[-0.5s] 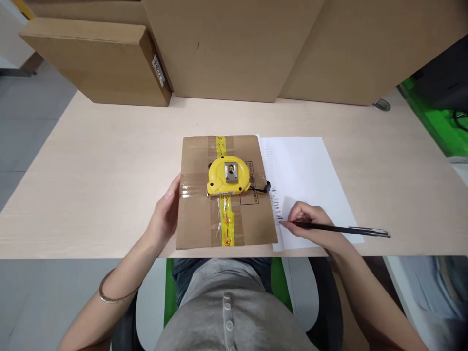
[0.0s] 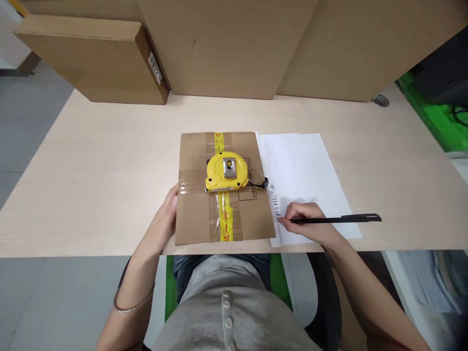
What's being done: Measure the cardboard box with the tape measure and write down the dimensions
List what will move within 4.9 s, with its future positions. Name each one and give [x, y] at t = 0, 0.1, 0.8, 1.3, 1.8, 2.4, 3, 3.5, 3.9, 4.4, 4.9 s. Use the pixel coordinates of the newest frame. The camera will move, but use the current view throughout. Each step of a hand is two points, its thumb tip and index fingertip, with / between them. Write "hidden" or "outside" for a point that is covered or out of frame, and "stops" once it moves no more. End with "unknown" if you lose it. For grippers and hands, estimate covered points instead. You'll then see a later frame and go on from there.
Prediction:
black pen: [333, 219] [332, 219] [332, 221] [335, 222] [329, 219] [331, 221] [330, 221] [332, 221] [330, 220] [295, 184] [284, 190]
left hand: [178, 194]/[189, 180] [179, 193]/[189, 179] [180, 193]/[190, 179] [180, 193]/[190, 180] [180, 194]/[189, 180] [179, 196]/[189, 180] [179, 195]/[189, 180] [180, 196]/[189, 180] [179, 195]/[189, 180] [180, 195]/[189, 180] [157, 228]/[171, 178]
right hand: [278, 219]/[294, 226] [277, 219]/[294, 227] [277, 220]/[294, 228] [279, 220]/[297, 228] [279, 220]/[295, 229] [281, 220]/[296, 228] [280, 219]/[295, 229] [281, 218]/[297, 227] [280, 219]/[295, 228] [286, 195]/[310, 213] [273, 164]/[266, 151]

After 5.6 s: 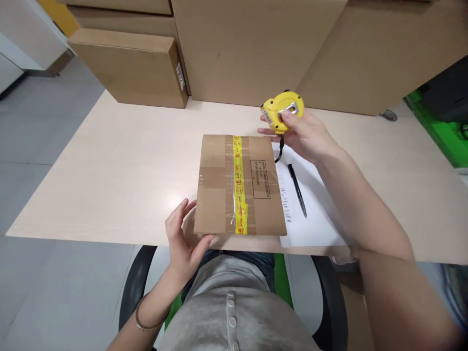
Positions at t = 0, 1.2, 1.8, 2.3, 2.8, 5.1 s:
SF Express cardboard box: [239, 185] [242, 190] [244, 193] [241, 190] [241, 190] [261, 180]
yellow tape measure: [283, 110] [338, 185] [196, 153] [313, 158] [319, 163] [368, 150]
left hand: [207, 231]/[181, 211] [195, 169]/[200, 141] [195, 183]/[204, 156] [196, 185]/[205, 161] [195, 184]/[205, 163] [205, 220]/[203, 165]
right hand: [276, 112]/[265, 111] [331, 183]/[331, 173] [185, 163]/[180, 146] [296, 170]/[297, 148] [304, 174]/[309, 151] [305, 175]/[347, 106]

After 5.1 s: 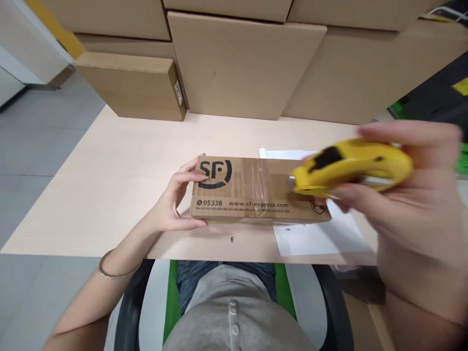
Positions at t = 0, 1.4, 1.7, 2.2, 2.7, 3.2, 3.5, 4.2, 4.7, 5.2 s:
SF Express cardboard box: [257, 191] [257, 189] [257, 189] [248, 186] [257, 200] [261, 206] [258, 210] [260, 208] [252, 207] [224, 198]
yellow tape measure: [351, 167] [356, 165] [369, 155] [358, 137] [310, 146] [294, 131] [237, 137] [316, 144] [314, 139] [248, 146]
left hand: [204, 231]/[202, 178] [206, 233]/[198, 179] [204, 237]/[185, 161] [202, 235]/[188, 174] [255, 266]/[243, 231] [237, 197]/[226, 137] [235, 195]/[234, 144] [233, 194]/[234, 154] [227, 191]/[221, 144] [185, 185]/[185, 174]
right hand: [297, 189]/[328, 132] [326, 184]/[353, 158] [331, 179]/[358, 139] [311, 164]/[350, 123] [292, 146]/[297, 140] [268, 140]/[290, 118] [218, 152]/[232, 129] [293, 156]/[317, 140] [288, 147]/[311, 132] [225, 138]/[241, 135]

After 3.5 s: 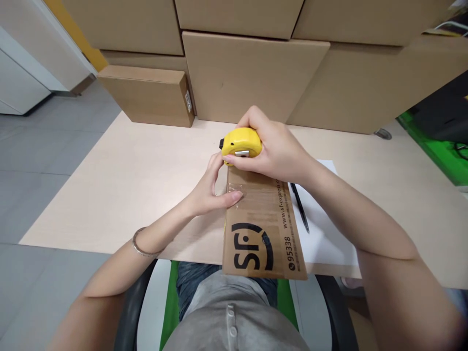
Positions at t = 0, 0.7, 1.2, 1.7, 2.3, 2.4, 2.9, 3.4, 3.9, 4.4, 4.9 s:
SF Express cardboard box: [260, 214] [261, 212] [254, 211] [227, 202] [238, 202] stops
yellow tape measure: [241, 144] [318, 153] [315, 148] [250, 154] [241, 179] stops
black pen: [301, 208] [301, 208] [301, 208] [301, 208] [301, 208] [301, 208] [330, 214] [330, 232] stops
left hand: [238, 199]/[239, 150] [236, 198]/[238, 159] [230, 195]/[226, 150] [190, 188]/[191, 177] [205, 195]/[209, 178] [206, 196]/[210, 179] stops
right hand: [223, 158]/[237, 137] [295, 163]/[319, 149] [290, 155]/[313, 141] [229, 145]/[245, 143] [289, 169]/[298, 183] [298, 188]/[312, 207] [299, 220]/[307, 227] [283, 234]/[298, 239] [283, 232]/[297, 241] [282, 232]/[297, 241] [284, 232]/[301, 241]

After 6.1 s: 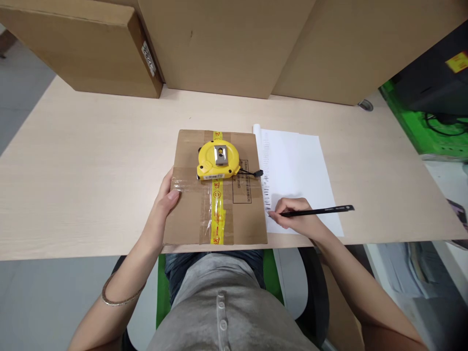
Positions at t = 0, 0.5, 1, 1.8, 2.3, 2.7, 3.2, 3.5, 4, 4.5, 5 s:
SF Express cardboard box: [216, 187] [216, 187] [216, 187] [218, 189] [205, 180] [228, 192] [230, 197] [229, 205] stops
yellow tape measure: [218, 160] [218, 160] [218, 160] [241, 144] [320, 132] [300, 142] [265, 159] [163, 153] [269, 160] [312, 165] [312, 166]
black pen: [313, 212] [307, 180] [276, 172] [268, 154] stops
left hand: [176, 185]/[187, 169] [176, 184]/[185, 166] [170, 200]/[172, 174] [189, 236]/[190, 232] [152, 215]/[135, 181] [186, 195]/[180, 165] [184, 197]/[175, 145] [184, 194]/[183, 154] [181, 194]/[185, 164] [180, 191]/[186, 162] [175, 190]/[185, 163]
right hand: [268, 213]/[281, 221] [283, 193]/[301, 207] [270, 180]/[292, 193] [236, 168]/[237, 130] [284, 143]/[299, 119] unknown

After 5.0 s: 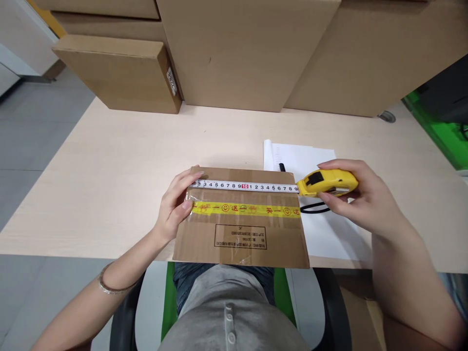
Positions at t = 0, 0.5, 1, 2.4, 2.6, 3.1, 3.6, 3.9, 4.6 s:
SF Express cardboard box: [243, 216] [243, 216] [243, 216] [251, 194] [252, 197] [254, 196] [251, 193] [251, 193] [253, 198]
yellow tape measure: [328, 182] [320, 183] [207, 179] outside [281, 163] [236, 178] [370, 176] [367, 177] [277, 181]
left hand: [190, 201]/[200, 175] [192, 202]/[197, 173] [192, 200]/[193, 165] [193, 238]/[186, 180] [194, 241]/[183, 177] [196, 243]/[183, 180] [193, 243]/[184, 184] [193, 243]/[184, 183] [194, 241]/[161, 161]
right hand: [312, 193]/[313, 169] [300, 200]/[298, 169] [203, 192]/[189, 167] unknown

